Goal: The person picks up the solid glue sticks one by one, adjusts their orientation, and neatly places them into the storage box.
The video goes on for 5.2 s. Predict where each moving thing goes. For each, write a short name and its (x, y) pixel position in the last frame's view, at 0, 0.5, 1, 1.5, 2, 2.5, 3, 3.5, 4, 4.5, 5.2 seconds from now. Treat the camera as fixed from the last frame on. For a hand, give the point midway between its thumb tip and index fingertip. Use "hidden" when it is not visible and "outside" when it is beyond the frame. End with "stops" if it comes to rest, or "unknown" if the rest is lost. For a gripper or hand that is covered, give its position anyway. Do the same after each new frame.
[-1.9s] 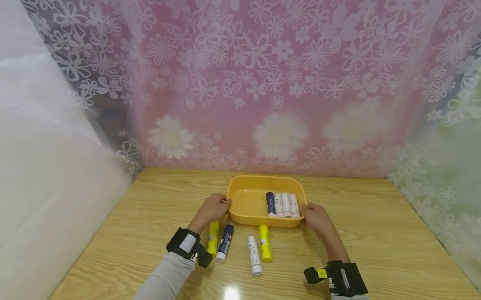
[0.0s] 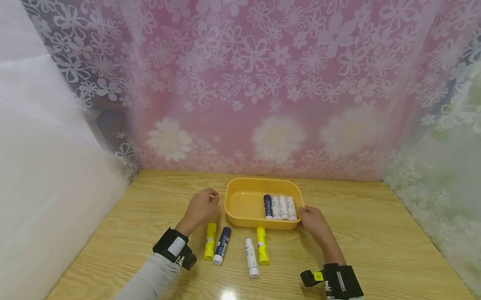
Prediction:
left hand: (222, 195) (220, 203) (216, 210) (214, 215) (213, 224) (216, 232) stops

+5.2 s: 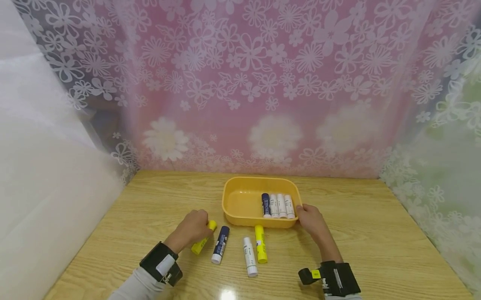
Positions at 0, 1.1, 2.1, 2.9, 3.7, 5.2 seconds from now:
yellow glue stick: (204, 238) (207, 223) (213, 211) (223, 200) (232, 194) (251, 201)
left hand: (213, 230) (216, 217) (219, 206) (228, 197) (239, 192) (256, 194)

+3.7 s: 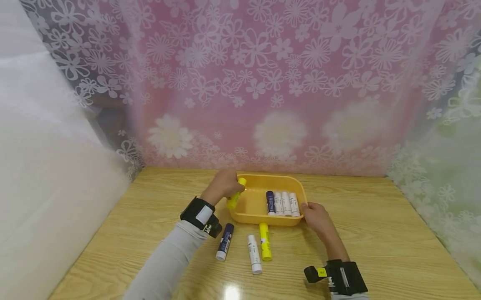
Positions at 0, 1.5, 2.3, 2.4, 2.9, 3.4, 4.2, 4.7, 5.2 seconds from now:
yellow glue stick: (237, 193) (256, 199) (260, 197) (260, 198) (261, 202) stops
left hand: (244, 190) (260, 192) (264, 191) (265, 193) (266, 196) (267, 197) stops

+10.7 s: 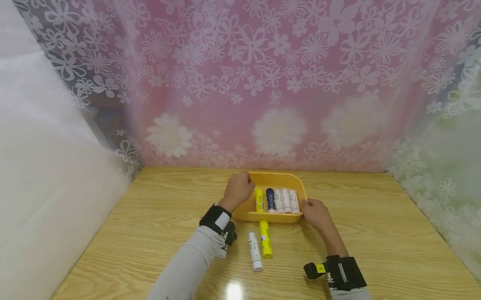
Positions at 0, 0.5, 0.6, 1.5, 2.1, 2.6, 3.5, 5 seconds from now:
left hand: (254, 185) (254, 183) (253, 184) (252, 188) (244, 188) (240, 195) (235, 200) (236, 224)

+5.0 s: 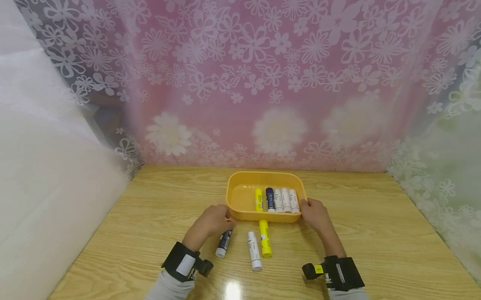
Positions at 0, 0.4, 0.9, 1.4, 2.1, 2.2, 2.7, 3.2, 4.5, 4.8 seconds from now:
left hand: (235, 223) (234, 228) (233, 233) (232, 235) (231, 236) (230, 236) (230, 236) (231, 235) (236, 229) (236, 228)

